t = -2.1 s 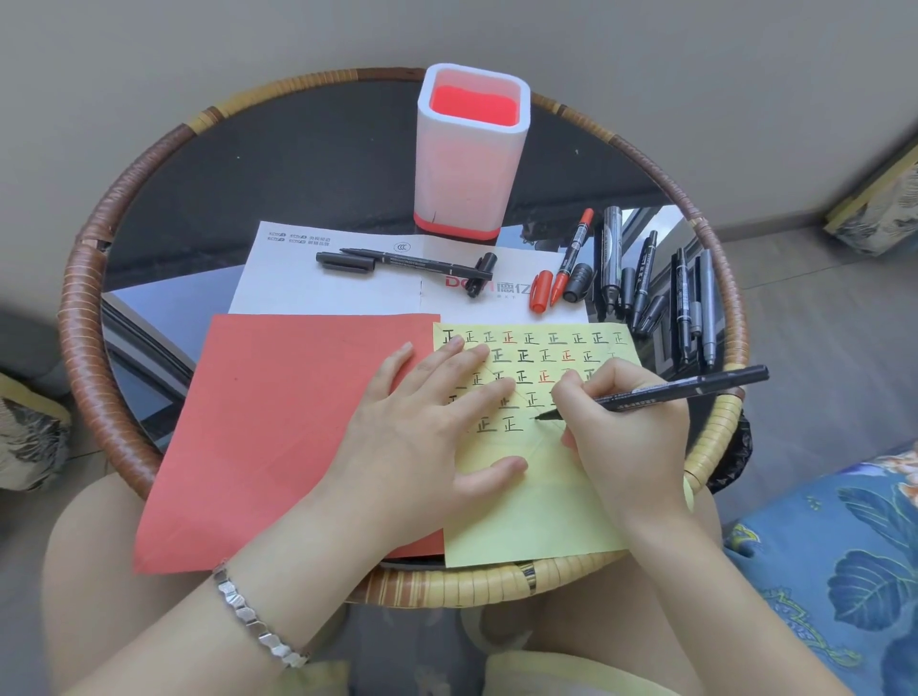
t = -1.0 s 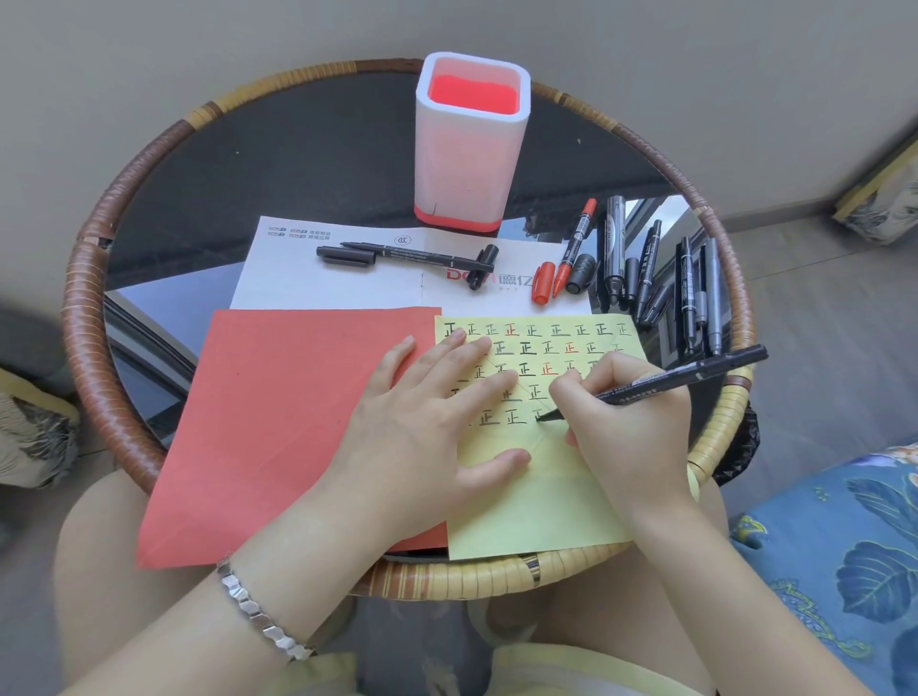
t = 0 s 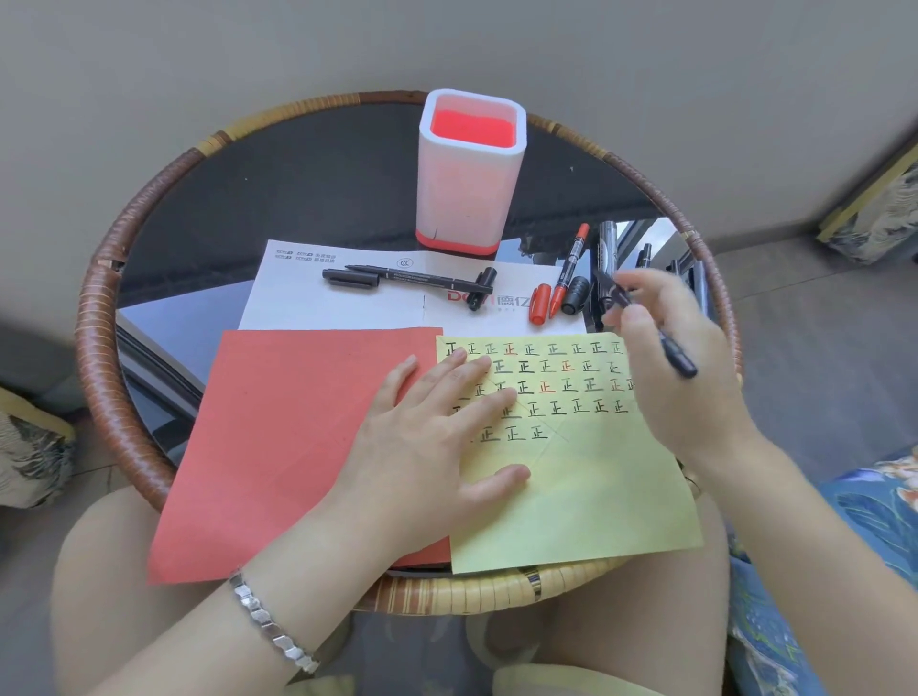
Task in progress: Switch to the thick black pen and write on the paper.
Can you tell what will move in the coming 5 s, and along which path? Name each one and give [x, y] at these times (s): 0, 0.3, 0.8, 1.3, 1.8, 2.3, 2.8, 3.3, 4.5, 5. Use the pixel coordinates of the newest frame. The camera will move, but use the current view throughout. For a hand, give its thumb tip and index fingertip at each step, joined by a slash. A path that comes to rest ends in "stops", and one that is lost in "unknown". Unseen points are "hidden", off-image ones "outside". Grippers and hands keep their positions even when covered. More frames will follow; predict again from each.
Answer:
thin black twin-tip pen: [648, 324] [534, 272] [514, 288] stops
red twin-tip pen: [569, 270] [569, 270] [567, 268] [562, 261] [551, 253] [696, 368] [689, 414] [682, 404] stops
left hand: [534, 462]/[526, 379] [531, 465]/[518, 402] [527, 466]/[513, 407] [525, 467]/[511, 408] [524, 470]/[512, 410] [522, 469]/[507, 409] [547, 471]/[508, 407] [556, 471]/[535, 404] stops
right hand: [623, 304]/[600, 276] [564, 284]/[523, 253] [561, 255]/[552, 255] [563, 260]/[555, 258] [548, 253]/[559, 230] [615, 338]/[615, 354] [583, 362]/[592, 380] [581, 384]/[606, 425] stops

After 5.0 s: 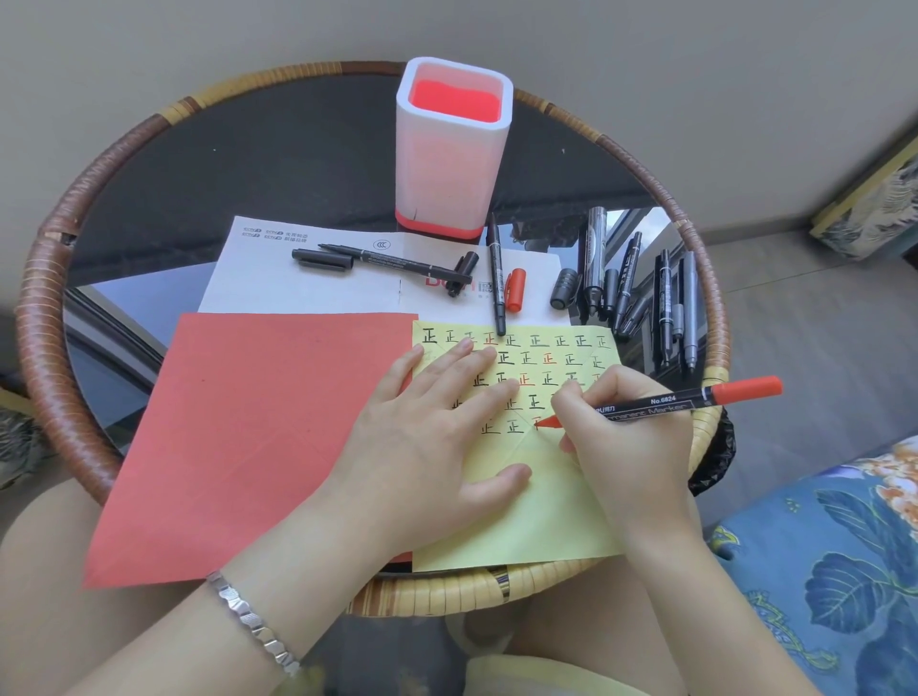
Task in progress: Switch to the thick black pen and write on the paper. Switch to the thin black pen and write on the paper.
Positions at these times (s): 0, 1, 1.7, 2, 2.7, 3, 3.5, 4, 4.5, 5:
red twin-tip pen: [660, 405] [707, 418] [545, 271] [540, 281] stops
thick black marker: [595, 260] [595, 260] [595, 250] [595, 247] [658, 264] [683, 380] [685, 405] [682, 407] [685, 407] [677, 407]
left hand: [532, 466]/[517, 392] [535, 465]/[521, 385] [532, 467]/[519, 393] [532, 465]/[519, 388] [526, 467]/[514, 395] [526, 467]/[514, 406] [551, 470]/[527, 394] [555, 471]/[535, 396] stops
right hand: [559, 384]/[578, 424] [596, 363]/[605, 404] [582, 268]/[534, 238] [594, 243]/[577, 227] [612, 288]/[612, 268] [615, 348]/[611, 351] [593, 369]/[615, 414] [597, 383]/[612, 419] [601, 384]/[617, 421] [586, 380]/[601, 416]

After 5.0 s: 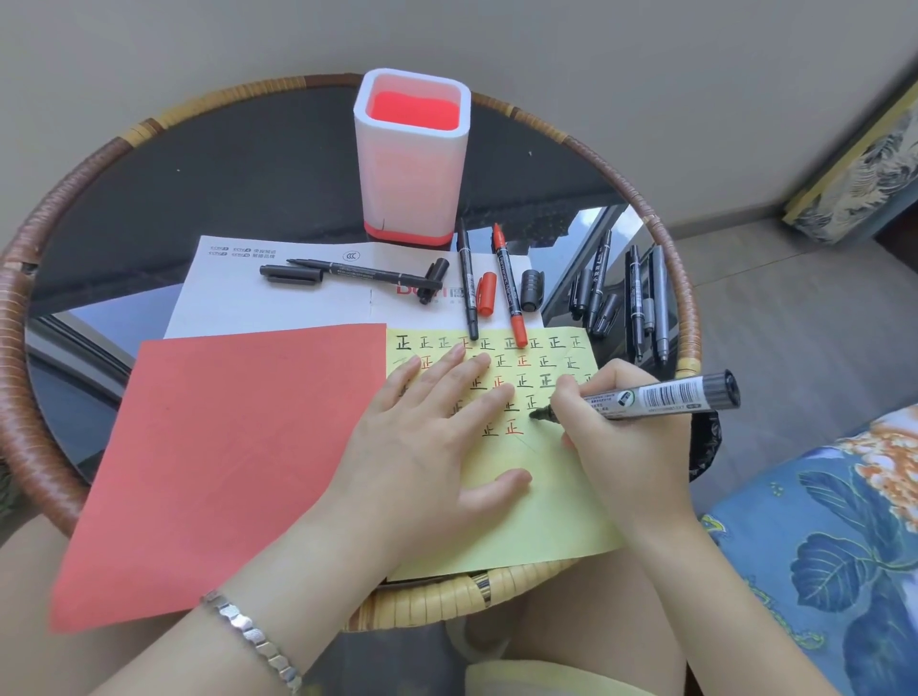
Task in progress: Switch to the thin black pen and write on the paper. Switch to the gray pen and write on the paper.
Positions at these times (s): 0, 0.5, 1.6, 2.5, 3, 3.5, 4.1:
thick black marker: [643, 400] [655, 407] [563, 288] [554, 289] stops
thin black pen with white label: [598, 277] [598, 277] hidden [604, 287] [608, 233] [671, 423] [662, 408]
left hand: [532, 469]/[512, 397] [532, 471]/[511, 398] [533, 465]/[523, 361] [532, 465]/[526, 359] [536, 466]/[527, 361] [534, 465]/[517, 395] [548, 468]/[522, 394]
right hand: [557, 379]/[574, 414] [573, 398]/[597, 431] [595, 277]/[550, 250] [586, 270]/[580, 269] [589, 250]/[601, 214] [574, 354]/[565, 382] [570, 375]/[587, 422]

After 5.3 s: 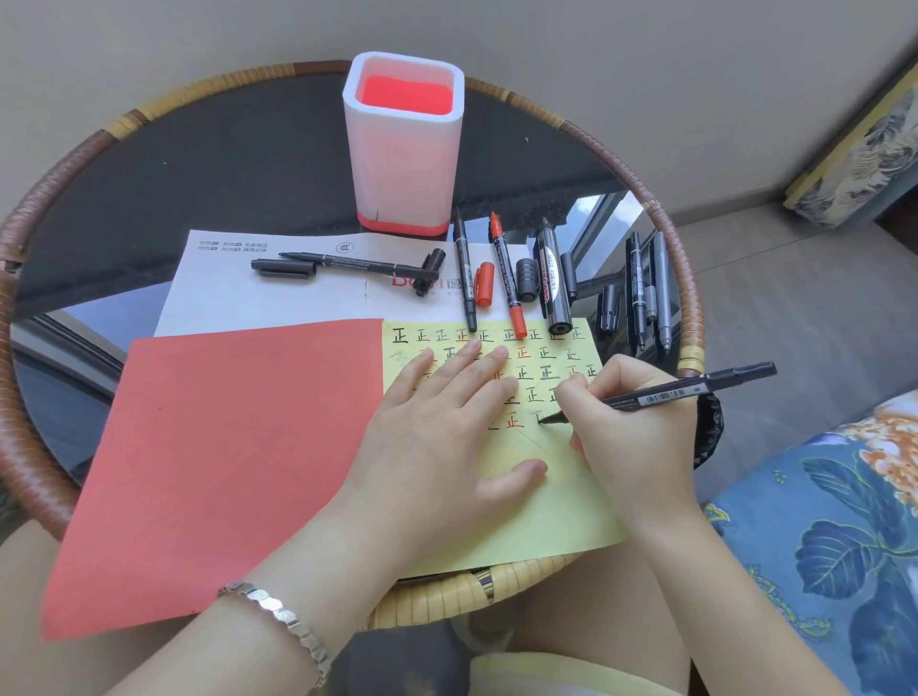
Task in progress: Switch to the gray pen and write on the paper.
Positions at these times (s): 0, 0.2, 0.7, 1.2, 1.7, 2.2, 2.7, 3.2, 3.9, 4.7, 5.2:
thin black pen with white label: [660, 395] [662, 393] [658, 395] [662, 393] [687, 409] [610, 267] [591, 282] stops
slim black marker with white lettering: [637, 290] [637, 290] [637, 290] [637, 290] [637, 290] [637, 290] [637, 290] [644, 275] [679, 385] [677, 392] [666, 390]
left hand: [551, 461]/[524, 389] [549, 460]/[523, 389] [550, 459]/[524, 387] [550, 460]/[523, 389] [549, 455]/[525, 378] [552, 455]/[537, 356] [551, 455]/[537, 354] [553, 454]/[539, 353] [543, 455]/[522, 360] [542, 454]/[520, 379] [542, 453]/[519, 381]
right hand: [568, 375]/[591, 416] [570, 374]/[591, 415] [564, 371]/[583, 414] [569, 379]/[595, 419] [576, 338]/[603, 376] [642, 283]/[592, 250] [655, 264]/[644, 255] [636, 279]/[641, 257] [572, 325]/[572, 352] [582, 362]/[596, 415] [574, 361]/[588, 414]

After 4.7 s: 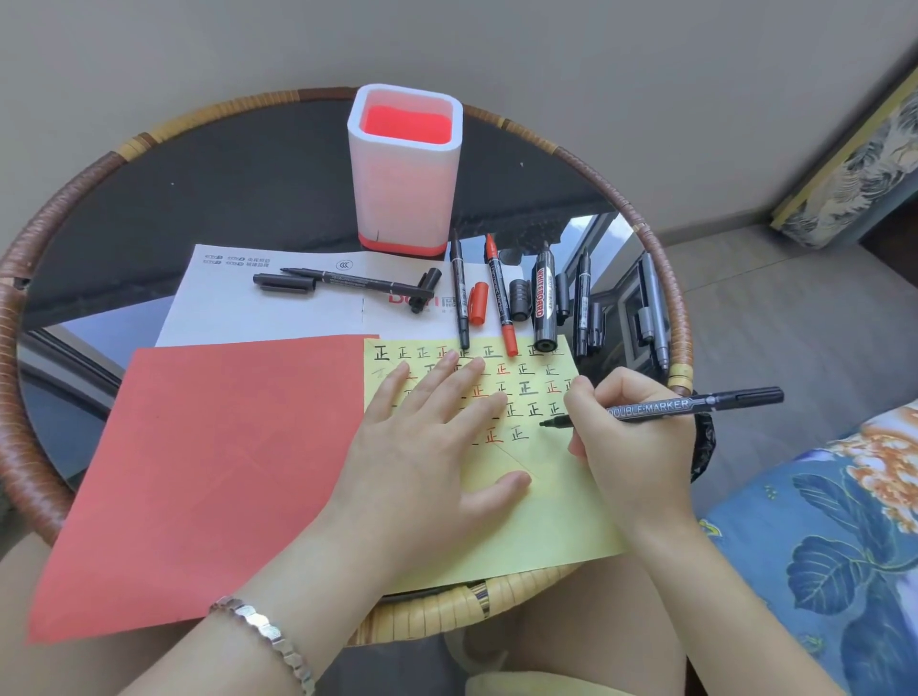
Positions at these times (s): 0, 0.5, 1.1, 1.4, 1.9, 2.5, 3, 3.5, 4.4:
slim black marker with white lettering: [664, 408] [654, 406] [661, 405] [662, 403] [656, 403] [668, 403] [646, 415] [641, 309] [613, 321]
left hand: [536, 468]/[515, 395] [536, 467]/[514, 396] [537, 466]/[515, 394] [539, 468]/[516, 391] [535, 467]/[513, 399] [535, 467]/[515, 392] [540, 460]/[533, 371] [561, 465]/[535, 390] [561, 466]/[540, 377]
right hand: [574, 379]/[588, 430] [567, 377]/[580, 429] [572, 392]/[592, 434] [573, 392]/[594, 432] [568, 389]/[586, 433] [585, 401]/[607, 435] [588, 353]/[576, 368] [656, 289]/[629, 270] [649, 298]/[644, 303]

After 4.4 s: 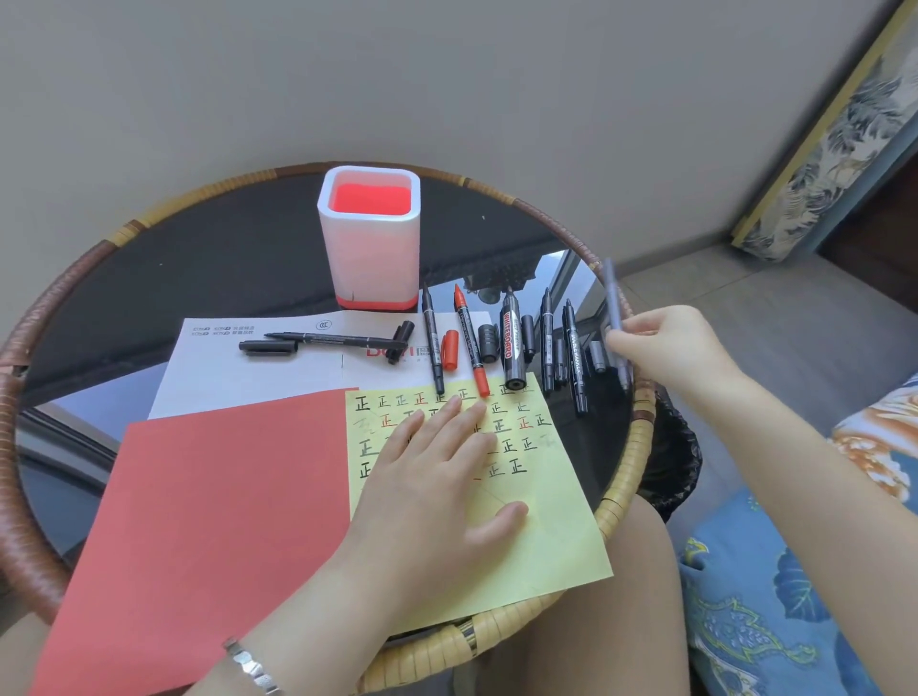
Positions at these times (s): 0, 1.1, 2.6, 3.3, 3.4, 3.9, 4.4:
gray pen: [617, 324] [656, 426] [646, 422] [644, 423] [640, 422] [668, 425] [657, 370]
left hand: [531, 499]/[510, 415] [528, 501]/[508, 440] [528, 500]/[508, 440] [528, 499]/[508, 440] [528, 499]/[508, 439] [530, 496]/[514, 422] [530, 495]/[517, 411]
right hand: [605, 331]/[603, 335] [567, 403]/[583, 453] [563, 415]/[585, 457] [559, 417]/[577, 459] [554, 420]/[573, 458] [574, 403]/[588, 452] [590, 376]/[607, 358]

